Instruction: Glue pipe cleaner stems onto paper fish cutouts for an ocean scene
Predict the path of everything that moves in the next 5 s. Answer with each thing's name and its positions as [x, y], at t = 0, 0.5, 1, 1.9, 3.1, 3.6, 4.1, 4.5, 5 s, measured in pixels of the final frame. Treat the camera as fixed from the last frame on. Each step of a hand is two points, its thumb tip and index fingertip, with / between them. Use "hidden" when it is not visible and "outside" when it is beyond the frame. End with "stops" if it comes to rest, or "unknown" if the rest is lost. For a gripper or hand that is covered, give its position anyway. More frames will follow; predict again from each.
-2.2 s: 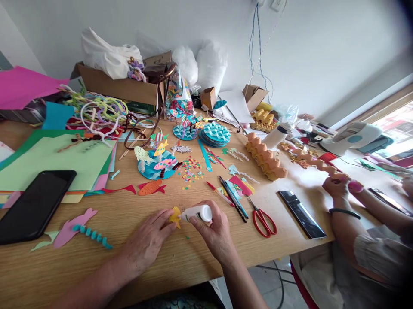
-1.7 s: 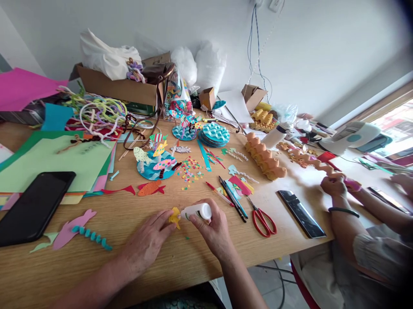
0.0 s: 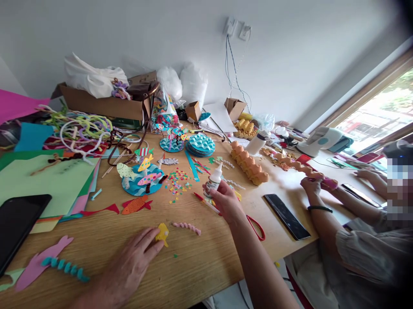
white glue bottle: [214, 182] [205, 179] stops
pink coiled pipe cleaner: [187, 227] [187, 227] [183, 225] [173, 231] hidden hidden hidden hidden hidden
left hand: [139, 252]/[164, 242] [141, 252]/[165, 242] [143, 251]/[164, 243] [144, 250]/[164, 242] [146, 251]/[165, 241] [141, 250]/[164, 242] [152, 239]/[168, 233] [154, 239]/[168, 233] [155, 238]/[168, 232]
right hand: [209, 190]/[209, 181] [199, 186]/[202, 179] [185, 225]/[184, 225] [174, 231]/[170, 235] [171, 233]/[167, 235] [171, 234]/[167, 235] [172, 232]/[168, 234] stops

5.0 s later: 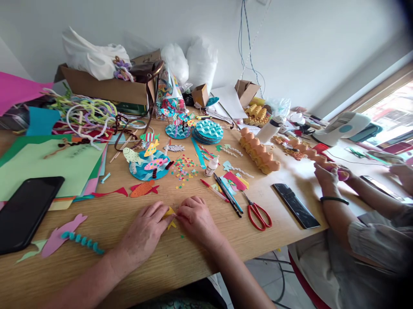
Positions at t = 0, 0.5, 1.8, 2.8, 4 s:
yellow dotted paper fish: [170, 216] [170, 216] [169, 217] [192, 202] [210, 200]
pink coiled pipe cleaner: hidden hidden hidden [192, 210] [199, 219]
left hand: [163, 220]/[175, 215] [156, 220]/[174, 215] [155, 209]/[170, 206] [159, 207]/[168, 190] [176, 226]/[185, 217]
right hand: [177, 215]/[177, 217] [176, 215]/[177, 218] [174, 215]/[177, 217] [189, 209]/[191, 210] [207, 212]/[203, 217]

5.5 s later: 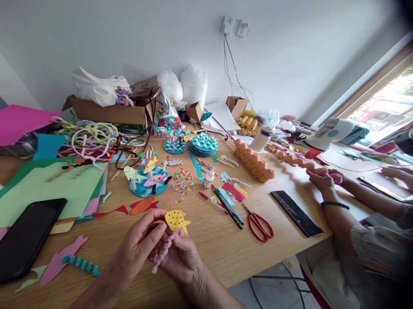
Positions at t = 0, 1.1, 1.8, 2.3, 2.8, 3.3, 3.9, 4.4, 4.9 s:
yellow dotted paper fish: [176, 221] [159, 229] [162, 238] stops
pink coiled pipe cleaner: [162, 252] [151, 239] [177, 232] [175, 232] hidden hidden hidden hidden hidden
left hand: [168, 223]/[169, 216] [161, 238]/[158, 230] [158, 237]/[161, 224] [151, 230]/[163, 226] [155, 253]/[167, 239] [157, 248]/[167, 237] [157, 245]/[167, 239] [155, 243]/[167, 233] [144, 236]/[151, 225]
right hand: [175, 236]/[172, 238] [169, 236]/[166, 238] [178, 231]/[175, 236] [176, 231]/[174, 234] [169, 231]/[168, 234] [167, 231]/[166, 233] stops

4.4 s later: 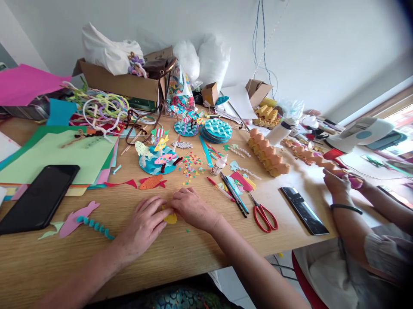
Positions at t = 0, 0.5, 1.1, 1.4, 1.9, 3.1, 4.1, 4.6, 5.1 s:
white glue bottle: [219, 165] [219, 165] [219, 165] [219, 165] [220, 165] [201, 211] [191, 216] stops
left hand: [162, 218]/[173, 211] [152, 210]/[159, 201] [157, 206]/[168, 205] [159, 219]/[172, 219] [165, 211]/[176, 209] [152, 208]/[168, 208] stops
right hand: [172, 209]/[172, 211] [173, 210]/[175, 211] [173, 211]/[175, 212] [190, 203]/[190, 204] [216, 172]/[219, 165] [202, 216]/[206, 208] [186, 221]/[192, 211] stops

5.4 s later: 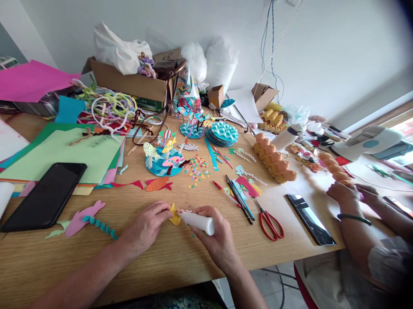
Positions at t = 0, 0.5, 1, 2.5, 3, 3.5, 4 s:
white glue bottle: [199, 222] [200, 223] [202, 224] [202, 223] [201, 222] [219, 209] [194, 214]
yellow dotted paper fish: [174, 216] [174, 216] [175, 216] [174, 216] [174, 216] [176, 216] [179, 224]
left hand: [160, 215]/[176, 217] [164, 221]/[179, 223] [164, 221]/[178, 223] [165, 221]/[176, 223] [164, 222]/[176, 223] [163, 219]/[178, 222] [188, 224]/[193, 205]
right hand: [192, 226]/[197, 219] [193, 229]/[199, 219] [194, 229]/[199, 219] [194, 231]/[199, 220] [194, 231]/[200, 218] [228, 212]/[226, 208] [203, 229]/[200, 215]

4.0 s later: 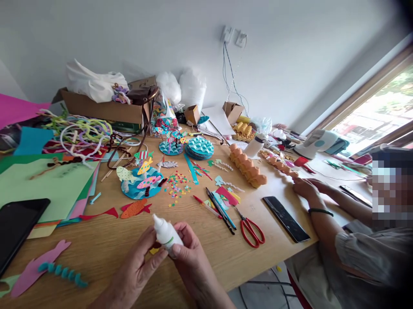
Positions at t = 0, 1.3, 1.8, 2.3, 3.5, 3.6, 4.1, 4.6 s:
white glue bottle: [168, 235] [207, 174] stops
yellow dotted paper fish: [154, 251] [154, 241] [153, 241] [154, 240] [154, 239] [155, 238] [153, 242] [153, 242]
left hand: [164, 248]/[169, 225] [138, 255]/[158, 250] [140, 255]/[156, 251] [138, 256]/[156, 244] [144, 251]/[161, 243] [143, 250]/[161, 243] [140, 242]/[152, 232] [132, 249]/[139, 229]
right hand: [175, 251]/[176, 235] [205, 197]/[206, 198] [163, 236]/[162, 237] [162, 239]/[165, 242] [162, 244]/[161, 245] stops

